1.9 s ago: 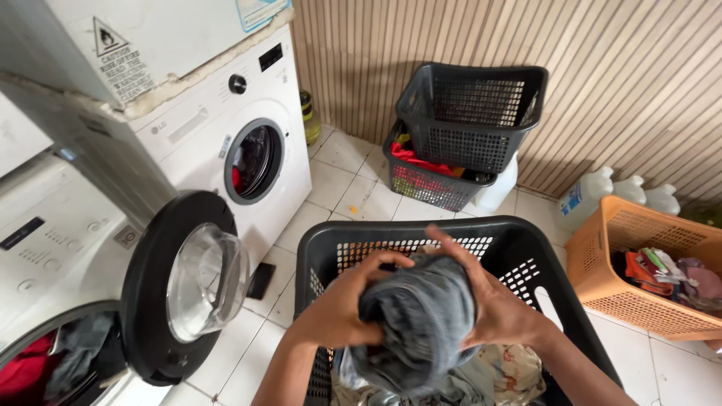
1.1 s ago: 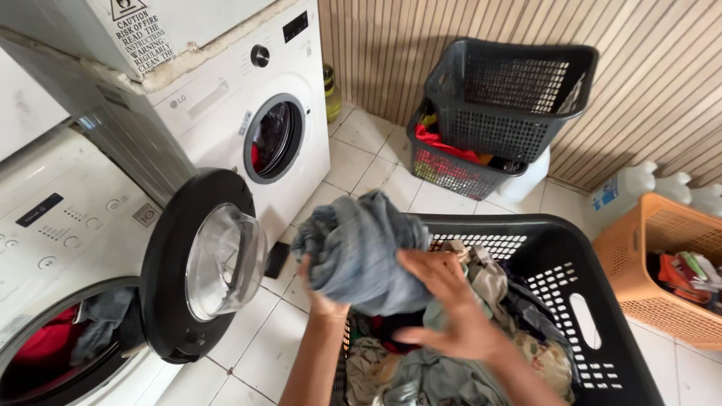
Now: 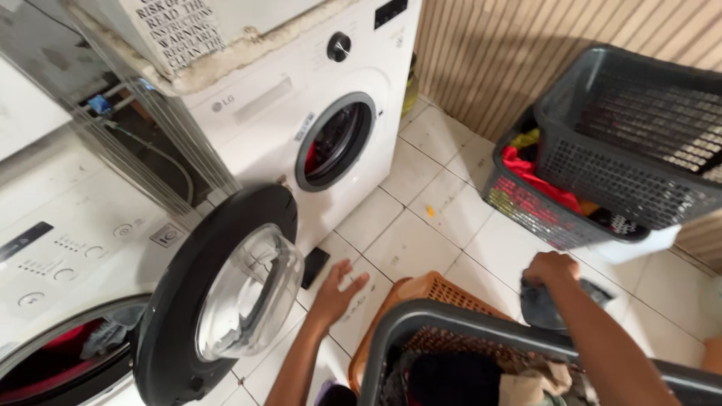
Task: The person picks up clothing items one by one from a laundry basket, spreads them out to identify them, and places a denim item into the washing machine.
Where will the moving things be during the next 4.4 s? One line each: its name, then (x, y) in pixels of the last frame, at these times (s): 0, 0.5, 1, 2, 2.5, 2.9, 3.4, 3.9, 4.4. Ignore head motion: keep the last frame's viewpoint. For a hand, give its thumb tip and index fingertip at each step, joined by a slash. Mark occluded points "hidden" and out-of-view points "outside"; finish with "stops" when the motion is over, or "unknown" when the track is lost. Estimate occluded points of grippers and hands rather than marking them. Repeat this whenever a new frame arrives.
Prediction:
beige garment: (528, 386) (528, 386) (528, 386) outside hidden hidden hidden hidden hidden
left hand: (366, 277)/(348, 261) (342, 244)/(301, 229) (460, 364)/(397, 272) outside outside outside outside/(581, 404) outside outside
right hand: (534, 281)/(537, 271) (408, 178)/(439, 142) (433, 323)/(452, 248) outside outside outside outside outside outside

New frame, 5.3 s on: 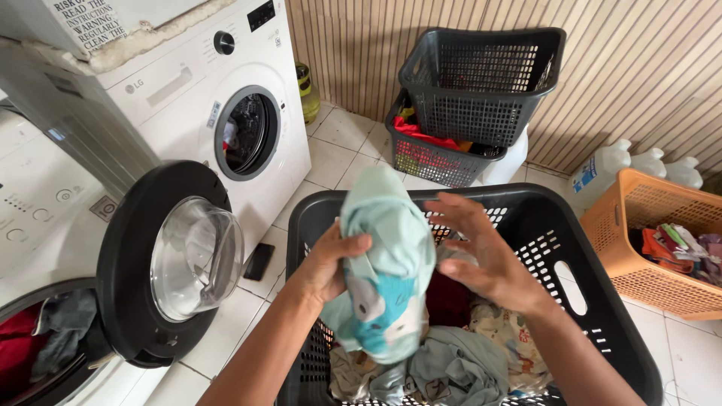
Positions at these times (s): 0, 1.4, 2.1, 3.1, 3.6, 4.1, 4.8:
mint green printed shirt: (384, 265) (426, 276) (398, 278) (393, 259) (383, 284) (419, 300) (410, 286)
left hand: (367, 241)/(387, 216) (380, 252)/(382, 229) (384, 224)/(362, 208) (373, 208)/(393, 192) (333, 200)/(321, 209) (432, 270)/(423, 268) (403, 222)/(409, 232)
right hand: (436, 272)/(437, 212) (453, 232)/(446, 235) (462, 249)/(445, 268) (434, 280)/(433, 253) (453, 256)/(446, 245) (445, 250)/(437, 263) (458, 240)/(476, 242)

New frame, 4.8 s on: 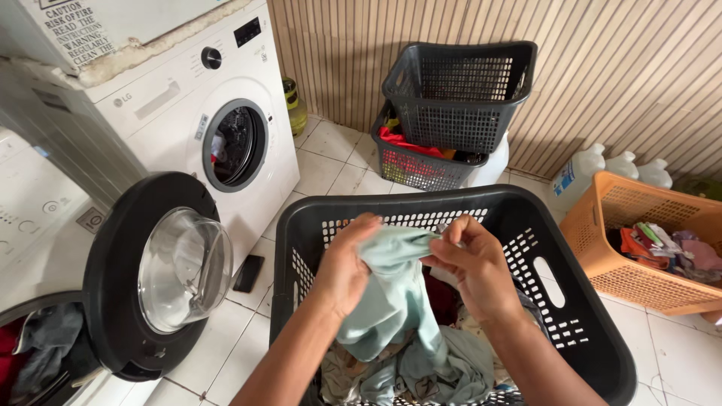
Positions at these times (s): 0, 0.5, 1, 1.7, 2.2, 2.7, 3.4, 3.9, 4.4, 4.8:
mint green printed shirt: (395, 288) (397, 297) (448, 268) (363, 284) (454, 291) (396, 293) (415, 293) (431, 270) (402, 270) (390, 303)
left hand: (386, 226)/(393, 236) (404, 252)/(406, 261) (403, 266)/(399, 239) (387, 206)/(398, 208) (408, 279)/(388, 255) (391, 242)/(396, 246) (410, 256)/(410, 235) (336, 268)/(337, 257) (390, 228)/(391, 216) (380, 234)/(376, 222)
right hand: (439, 242)/(456, 244) (451, 258)/(446, 246) (540, 227)/(525, 237) (397, 309)/(404, 278) (489, 214)/(499, 206) (473, 244)/(464, 238) (450, 283)/(432, 261) (546, 198)/(559, 189) (408, 260)/(425, 268) (411, 261)/(413, 263)

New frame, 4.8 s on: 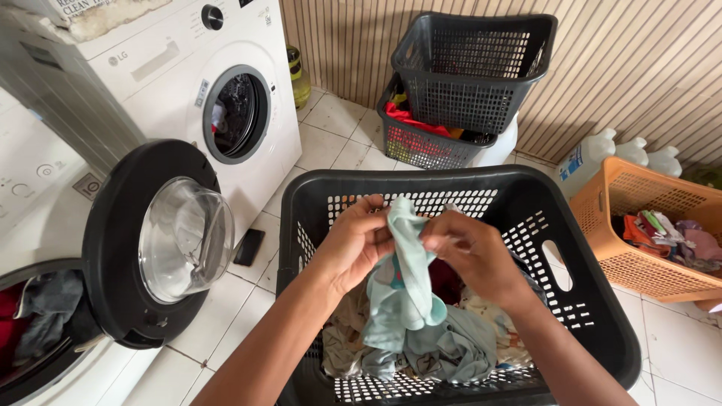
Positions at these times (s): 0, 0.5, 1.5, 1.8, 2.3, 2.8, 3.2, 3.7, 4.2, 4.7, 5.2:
mint green printed shirt: (400, 282) (399, 274) (421, 244) (404, 222) (385, 253) (378, 253) (445, 273) (440, 256) (389, 280) (469, 280) (408, 254)
left hand: (392, 212)/(389, 200) (410, 236)/(410, 185) (398, 221)/(410, 221) (378, 202)/(390, 206) (367, 180)/(385, 190) (353, 207)/(350, 188) (403, 247)/(380, 205) (376, 208)/(388, 215) (414, 206)/(411, 203) (399, 261)/(403, 244) (383, 206)/(390, 212)
right hand: (424, 241)/(426, 243) (426, 238)/(423, 213) (465, 214)/(510, 162) (419, 296)/(409, 281) (436, 290)/(450, 251) (451, 223)/(432, 207) (456, 209)/(431, 183) (476, 218)/(512, 184) (413, 277)/(426, 255) (511, 221)/(508, 187) (509, 214)/(542, 186)

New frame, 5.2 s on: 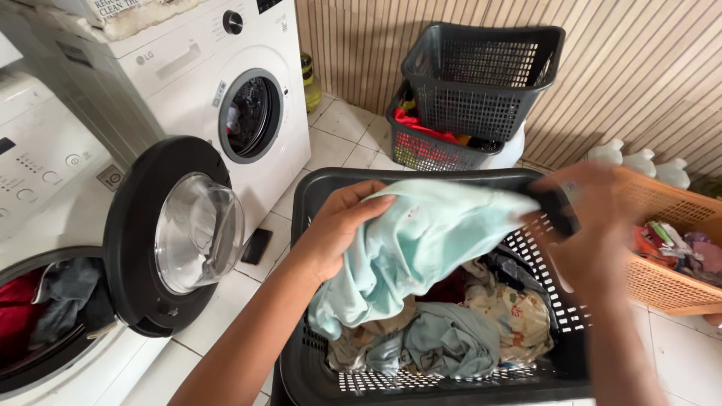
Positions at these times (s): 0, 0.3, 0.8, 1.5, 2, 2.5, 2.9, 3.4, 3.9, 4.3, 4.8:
mint green printed shirt: (412, 242) (372, 269) (470, 278) (422, 280) (403, 266) (424, 271) (412, 265) (420, 267) (409, 260) (412, 275) (411, 286)
left hand: (389, 196)/(396, 203) (388, 194)/(365, 170) (430, 299)/(445, 287) (429, 212)/(429, 229) (405, 219)/(411, 220) (444, 282)/(436, 231) (407, 235)/(386, 207) (414, 257)/(401, 256) (401, 242)/(395, 229) (388, 230)/(390, 239) (407, 246)/(420, 254)
right hand: (509, 208)/(541, 181) (423, 242)/(415, 249) (514, 171)/(492, 174) (468, 248)/(475, 234) (434, 251)/(428, 244) (437, 268)/(435, 254) (456, 256)/(459, 259) (450, 255)/(467, 246) (434, 256)/(450, 230) (438, 238)/(434, 240) (441, 237)/(440, 230)

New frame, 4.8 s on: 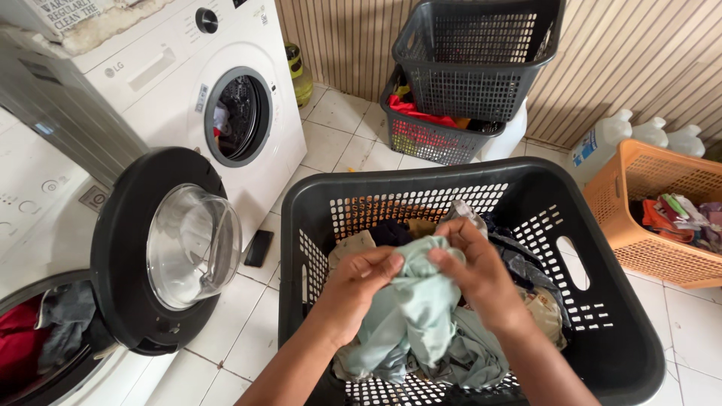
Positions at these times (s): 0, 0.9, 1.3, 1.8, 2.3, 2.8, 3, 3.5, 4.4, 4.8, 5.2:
mint green printed shirt: (408, 304) (415, 294) (490, 241) (488, 246) (423, 284) (441, 297) (449, 275) (390, 266) (400, 272) (461, 260) (414, 301)
left hand: (401, 261)/(416, 268) (404, 251)/(415, 249) (438, 306)/(425, 246) (405, 249)/(383, 252) (410, 212)/(418, 209) (382, 257)/(391, 227) (387, 249)/(400, 240) (370, 210)/(390, 197) (351, 234)/(309, 205) (318, 227)/(323, 232) (384, 252)/(391, 263)
right hand: (438, 249)/(436, 240) (447, 257)/(452, 239) (589, 197)/(560, 187) (635, 171)/(607, 158) (422, 273)/(429, 253) (521, 235)/(531, 223) (549, 196)/(565, 186) (402, 268)/(421, 208) (477, 288)/(452, 232) (501, 251)/(494, 211) (476, 272)/(478, 226)

